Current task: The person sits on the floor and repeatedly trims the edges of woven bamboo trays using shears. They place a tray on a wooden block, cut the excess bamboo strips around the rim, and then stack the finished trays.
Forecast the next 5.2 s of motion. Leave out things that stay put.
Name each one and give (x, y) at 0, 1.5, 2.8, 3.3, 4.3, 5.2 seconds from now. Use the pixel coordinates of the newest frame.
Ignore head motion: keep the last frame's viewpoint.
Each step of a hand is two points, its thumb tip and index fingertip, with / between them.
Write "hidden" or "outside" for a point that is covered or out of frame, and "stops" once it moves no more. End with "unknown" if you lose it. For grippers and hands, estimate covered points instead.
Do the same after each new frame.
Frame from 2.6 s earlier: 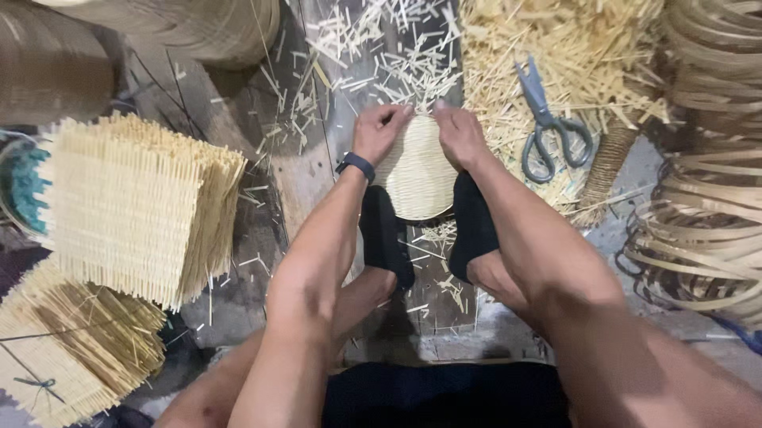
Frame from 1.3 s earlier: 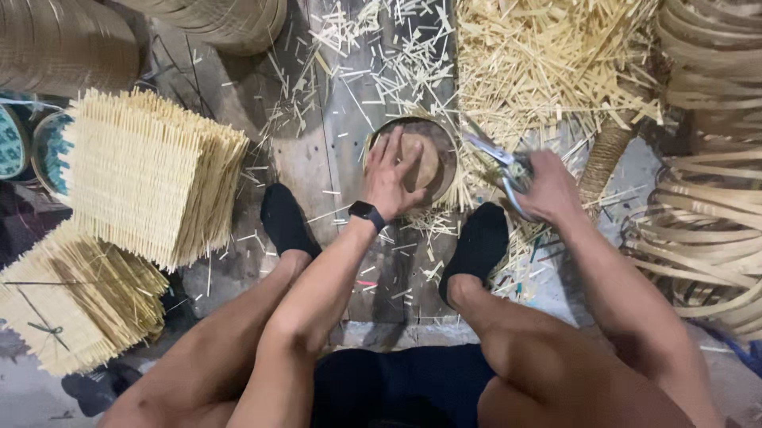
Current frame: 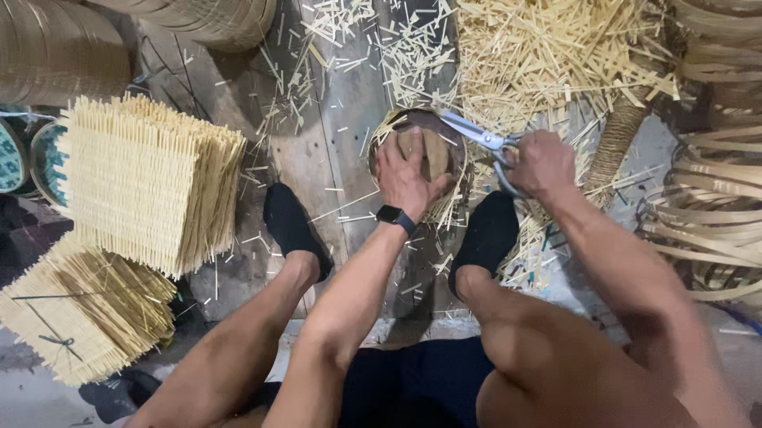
large metal shears: (491, 143) (486, 133) (489, 129) (482, 129) (553, 92) (553, 92)
round wooden block: (419, 157) (411, 163) (413, 160) (417, 165) (437, 172) (438, 144)
round woven bamboo tray: (419, 157) (411, 163) (413, 160) (417, 165) (436, 172) (437, 146)
left hand: (445, 181)/(416, 130) (421, 205)/(423, 147) (429, 186)/(401, 130) (414, 201)/(428, 141) (425, 120)/(420, 115) (419, 180)/(423, 182)
right hand: (501, 159)/(527, 151) (503, 154)/(523, 143) (499, 144)/(527, 138) (491, 147)/(517, 125) (473, 158)/(478, 158) (477, 174)/(475, 177)

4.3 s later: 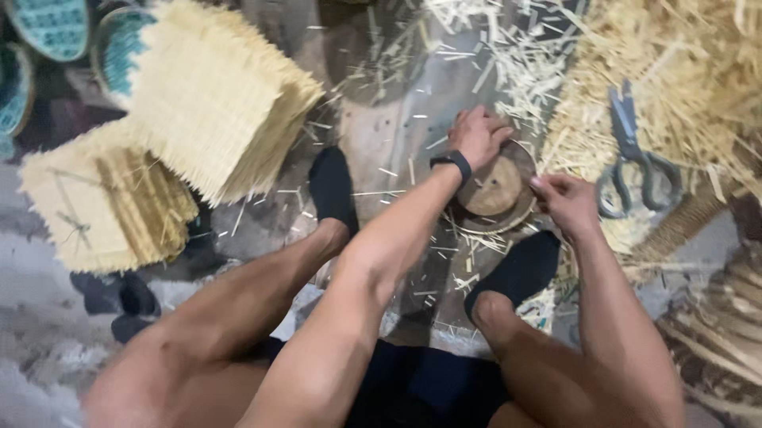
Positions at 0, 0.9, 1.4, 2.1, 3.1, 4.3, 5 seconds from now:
large metal shears: (630, 155) (630, 155) (630, 155) (630, 155) (630, 155) (630, 155) (645, 133)
round wooden block: (492, 187) (498, 162) (536, 169) (638, 204) (630, 198) (489, 152) (489, 152)
round woven bamboo tray: (492, 187) (505, 159) (512, 152) (464, 140) hidden hidden hidden
left hand: (501, 132)/(498, 127) (469, 189)/(471, 191) (497, 184)/(494, 154) (457, 151)/(442, 131) outside (427, 124)/(425, 102) (273, 113)/(237, 84)
right hand: (533, 185)/(538, 186) (531, 201)/(527, 204) (508, 186)/(561, 154) (606, 206)/(688, 182) (597, 202)/(673, 175) (575, 161)/(576, 159) (642, 176)/(678, 155)

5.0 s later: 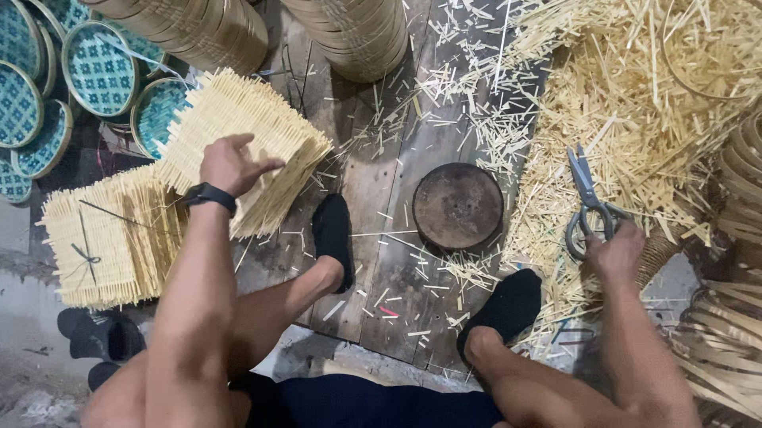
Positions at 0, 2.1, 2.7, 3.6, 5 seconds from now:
large metal shears: (589, 202) hidden (663, 246) (626, 257) (626, 257)
woven bamboo mat: (232, 137) (232, 137) (260, 152) (487, 226) (491, 227)
left hand: (280, 162)/(250, 136) (417, 177)/(409, 150) (322, 174)/(294, 138) (470, 268)/(481, 250) (392, 182)/(385, 169)

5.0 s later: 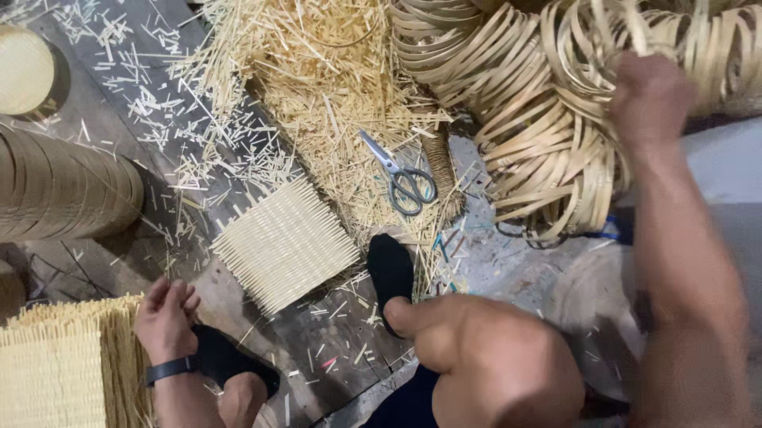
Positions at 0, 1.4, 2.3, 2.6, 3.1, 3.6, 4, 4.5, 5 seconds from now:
woven bamboo mat: (286, 245) (286, 245) (286, 245) (286, 245) (286, 245) (286, 245) (291, 218) (297, 234) (294, 234)
bamboo rim hoop: hidden (265, 244) (288, 238) (285, 232) (296, 232) (288, 240) (292, 223) (298, 234) (296, 235)
left hand: (177, 285)/(166, 281) (175, 240)/(191, 246) (255, 265)/(247, 261) (256, 262)/(248, 259) (265, 260)/(255, 259) (250, 237)/(240, 236) (257, 203)/(260, 201) (266, 201)/(271, 211) (282, 262)/(274, 256)
right hand: (629, 69)/(616, 69) (288, 172)/(294, 192) (317, 210)/(319, 201) (315, 207)/(318, 199) (321, 204)/(323, 197) (311, 242)/(295, 206) (306, 271)/(277, 241) (272, 196)/(278, 199) (425, 191)/(424, 181)

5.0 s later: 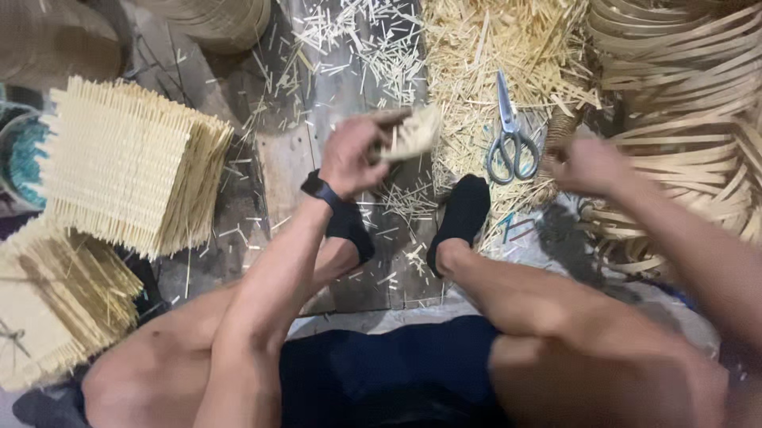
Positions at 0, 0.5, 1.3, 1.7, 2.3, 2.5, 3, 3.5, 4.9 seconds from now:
large metal shears: (510, 131) (511, 138) (469, 139) (464, 124) (453, 119) (456, 119) (448, 120) (455, 117) (445, 116)
round wooden block: (391, 165) (381, 148) (390, 142) (395, 142) (396, 144) (397, 146) (399, 147) (394, 149) (395, 153)
woven bamboo mat: (407, 134) (383, 144) (391, 138) (395, 141) (394, 143) (395, 144) (397, 146) stops
bamboo rim hoop: (407, 137) (382, 145) (390, 139) (395, 138) (396, 140) (397, 142) (399, 143) (394, 145) (394, 148)
left hand: (380, 156)/(378, 146) (400, 164)/(368, 127) (405, 166)/(387, 126) (407, 165)/(384, 117) (412, 166)/(386, 115) (413, 164)/(382, 115) (404, 178)/(401, 118) (416, 172)/(383, 122) (401, 186)/(406, 127)
right hand: (549, 162)/(550, 152) (506, 173)/(516, 161) (459, 157)/(479, 152) (467, 140)/(489, 132) (463, 137)/(488, 127) (465, 139)/(489, 124) (462, 139)/(487, 124) stops

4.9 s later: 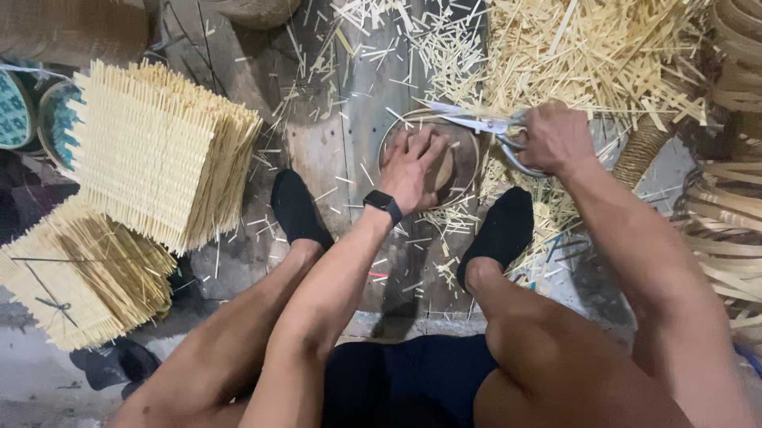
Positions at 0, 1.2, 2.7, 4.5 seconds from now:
large metal shears: (495, 126) (563, 102) stops
round wooden block: (430, 159) (443, 168) (463, 153) (561, 141)
woven bamboo mat: (430, 159) (443, 166) (451, 136) hidden
bamboo rim hoop: (430, 159) (443, 166) (453, 136) hidden
left hand: (432, 201)/(447, 138) (437, 117)/(432, 110) (420, 147)/(420, 128) outside
right hand: (513, 147)/(539, 131) (486, 150)/(491, 150) (453, 175)/(480, 139) (543, 149)/(598, 104)

